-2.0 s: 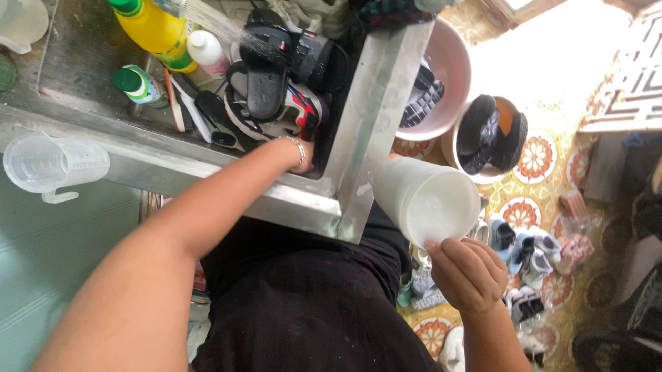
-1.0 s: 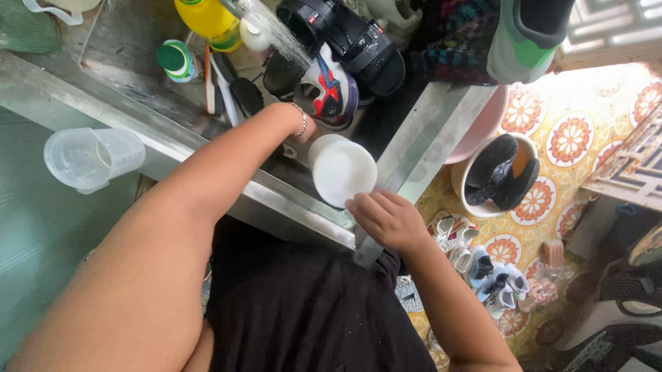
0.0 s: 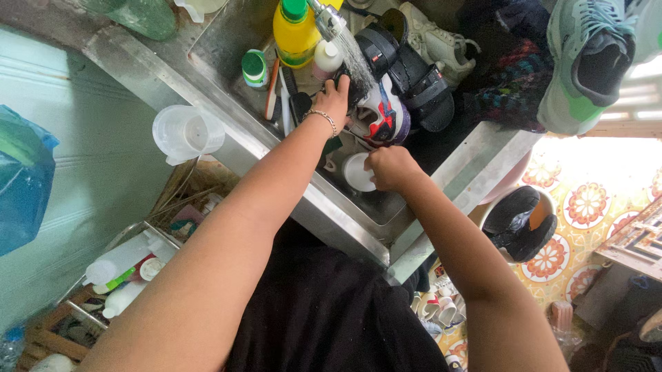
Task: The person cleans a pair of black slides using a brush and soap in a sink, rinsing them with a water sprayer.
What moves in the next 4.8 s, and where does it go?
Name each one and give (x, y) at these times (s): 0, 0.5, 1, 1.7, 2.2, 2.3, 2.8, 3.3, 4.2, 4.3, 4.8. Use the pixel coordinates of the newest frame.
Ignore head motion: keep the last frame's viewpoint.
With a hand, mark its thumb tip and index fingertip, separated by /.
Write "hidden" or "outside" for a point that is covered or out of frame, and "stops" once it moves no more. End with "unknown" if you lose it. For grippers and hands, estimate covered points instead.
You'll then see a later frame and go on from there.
black slide sandal: (364, 62) (346, 93) (282, 171) (294, 184) (279, 182) (276, 178) (283, 201) (287, 202) (330, 200) (347, 203) (359, 206)
orange scrub brush: (272, 91) (272, 91) (272, 91) (272, 91) (272, 91) (274, 79) (344, 111) (367, 165) (411, 235) (395, 246) (404, 238)
left hand: (348, 121)/(343, 80) (318, 129)/(314, 111) (249, 213)/(262, 200) (251, 223)/(263, 214) (243, 222)/(242, 216) (241, 215)/(242, 211) (241, 221)/(259, 213) (299, 230)/(288, 211) (326, 208)/(337, 177) (343, 207)/(359, 183) (358, 210)/(373, 185)
right hand: (377, 179)/(371, 170) (347, 144)/(348, 137) (292, 145)/(285, 129) (289, 114)/(288, 99) (272, 116)/(269, 109) (278, 118)/(275, 109) (337, 124)/(339, 99) (372, 176)/(367, 156) (406, 238)/(419, 213) (394, 246)/(408, 227) (391, 241)/(406, 222)

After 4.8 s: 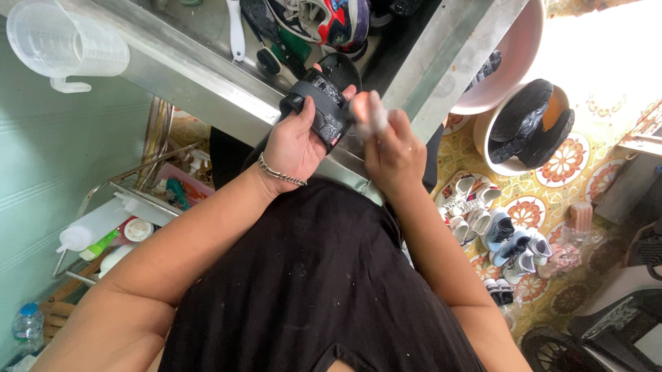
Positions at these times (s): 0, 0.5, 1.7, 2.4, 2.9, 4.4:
black slide sandal: (321, 105) (323, 97) (333, 104) (326, 105) (313, 127) (300, 128)
orange scrub brush: (363, 112) (337, 135) (359, 132) (351, 117) (374, 103) (331, 131)
left hand: (306, 94)/(324, 66) (299, 87)/(324, 60) (297, 86)/(336, 68) (264, 90)/(355, 83) (286, 125)/(353, 108) (360, 208)/(361, 159)
right hand: (359, 132)/(367, 97) (350, 147)/(347, 118) (363, 139)/(365, 119) (360, 129)/(363, 93) (371, 123)/(377, 92) (355, 140)/(347, 111)

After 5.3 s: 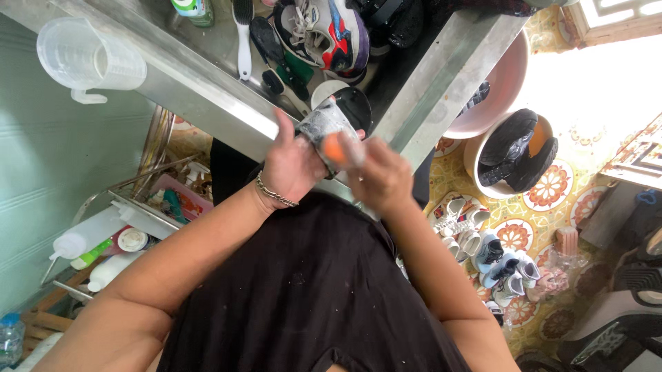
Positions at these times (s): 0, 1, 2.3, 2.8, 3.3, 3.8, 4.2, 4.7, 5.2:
black slide sandal: (325, 130) (328, 131) (333, 130) (329, 131) (330, 136) (329, 127) (312, 20) outside outside
orange scrub brush: (336, 149) (345, 151) (341, 149) (324, 132) (356, 137) (331, 158) (376, 121) (367, 110) (368, 106)
left hand: (275, 107)/(347, 116) (311, 117)/(343, 119) (308, 116)/(347, 121) (280, 112)/(345, 111) (279, 112)/(344, 111) (285, 107)/(341, 101) (308, 14)/outside outside outside
right hand: (348, 163)/(341, 132) (359, 153)/(356, 127) (354, 157)/(342, 128) (347, 144)/(337, 111) (362, 149)/(352, 117) (345, 163)/(342, 138) (378, 128)/(385, 99) (374, 129)/(374, 91) (377, 125)/(377, 86)

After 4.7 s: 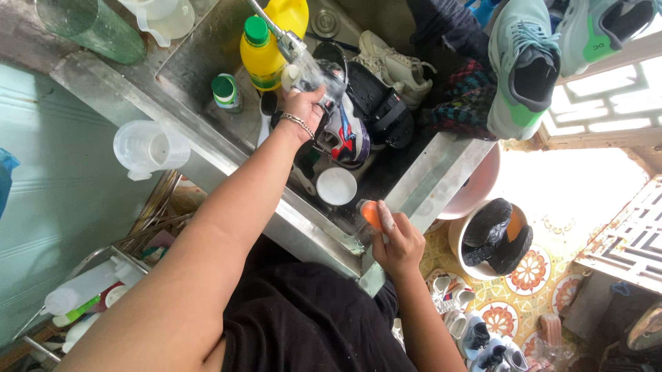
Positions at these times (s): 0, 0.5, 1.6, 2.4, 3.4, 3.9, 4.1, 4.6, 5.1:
black slide sandal: (323, 83) (329, 82) (349, 147) (265, 143) (238, 117) (236, 114) (238, 117) stops
orange scrub brush: (371, 215) (372, 212) (389, 184) (381, 131) (307, 96) hidden hidden hidden hidden
white sneaker with red and blue heel: (343, 132) (343, 132) (343, 132) (343, 132) (322, 106) (272, 125) (285, 138) stops
white sneaker with red and blue heel: hidden hidden hidden hidden hidden (329, 122) (321, 129) (336, 122) (370, 72)
left hand: (321, 85)/(316, 76) (305, 72)/(311, 68) (332, 168)/(352, 176) (260, 191)/(267, 163) (250, 169)/(233, 141) (252, 167)/(231, 138) (253, 170)/(234, 142) (250, 173)/(231, 145) (252, 175)/(232, 146)
right hand: (376, 228)/(379, 201) (379, 225)/(381, 198) (353, 189)/(362, 176) (367, 137)/(373, 125) (320, 133)/(337, 112) (283, 131)/(289, 120) (328, 155)/(332, 152) (353, 109)/(357, 123) (386, 76)/(388, 63)

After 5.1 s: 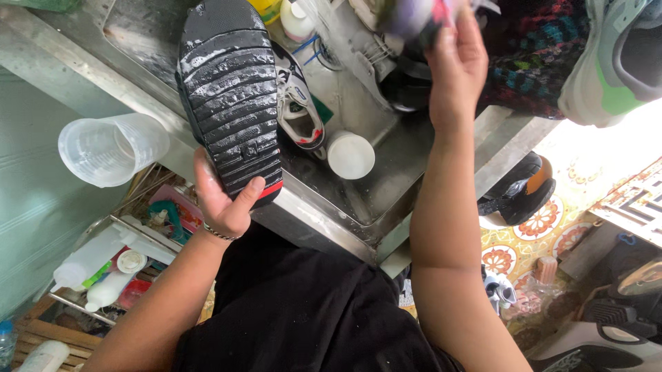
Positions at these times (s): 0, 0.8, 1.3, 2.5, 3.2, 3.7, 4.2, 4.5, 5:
black slide sandal: (231, 101) (233, 96) (237, 101) (251, 93) (244, 85) (249, 86) (242, 99) (242, 122) (281, 178)
black slide sandal: (408, 83) (408, 83) (408, 83) (408, 83) outside outside (372, 27) stops
white sneaker with red and blue heel: (419, 19) hidden hidden outside stops
cream sneaker: outside outside outside (391, 107) (380, 95) stops
grey sneaker: (367, 57) (367, 57) (333, 67) (335, 75) stops
white brush with blue bristles: hidden hidden hidden hidden hidden hidden (428, 22) (372, 150) (344, 177)
left hand: (256, 178)/(228, 138) (258, 176)/(229, 132) (263, 173)/(232, 132) (271, 165)/(245, 120) (264, 155)/(240, 116) (261, 160)/(240, 121) (256, 175)/(231, 130) (251, 188)/(229, 141) (273, 243)/(263, 208)
right hand: (445, 32)/(450, 9) (395, 38)/(419, 14) (323, 97)/(330, 84) (399, 82)/(422, 97) (405, 28)/(417, 17) (414, 33)/(419, 19) (436, 42)/(439, 40) (406, 173)/(388, 151) (368, 206)/(362, 192)

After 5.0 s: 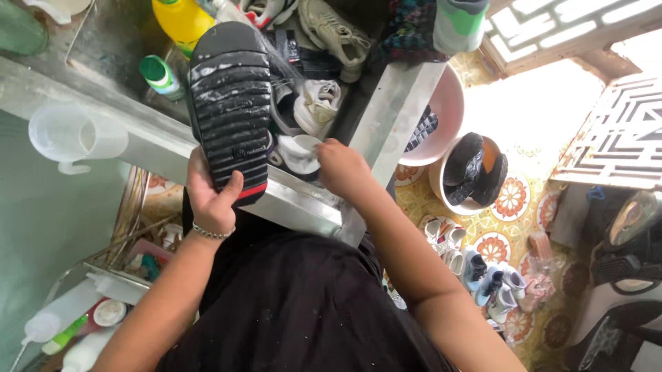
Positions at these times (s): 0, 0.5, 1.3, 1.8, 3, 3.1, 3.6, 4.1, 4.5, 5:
black slide sandal: (232, 112) (292, 133) (306, 158) (314, 163) (320, 159) (314, 164) (314, 152) (311, 149) (310, 150) (301, 152)
white brush with blue bristles: (300, 148) (342, 101) (333, 129) (334, 140) (349, 112) (328, 129) (349, 112) (323, 151) (350, 120) (321, 157)
left hand: (239, 171)/(225, 147) (302, 189)/(286, 155) (318, 127)/(331, 100) (301, 98)/(340, 93) (308, 98)/(346, 96) (310, 95)/(351, 96) (297, 94)/(332, 92) (313, 95)/(334, 90) (320, 115)/(330, 94) (303, 119)/(315, 89)
right hand: (327, 168)/(319, 157) (303, 157)/(311, 129) (346, 157)/(357, 127) (341, 154)/(356, 114) (351, 136)/(354, 117) (337, 160)/(341, 137) (343, 137)/(348, 107) (332, 156)/(335, 131) (341, 146)/(346, 122) (329, 162)/(330, 137)

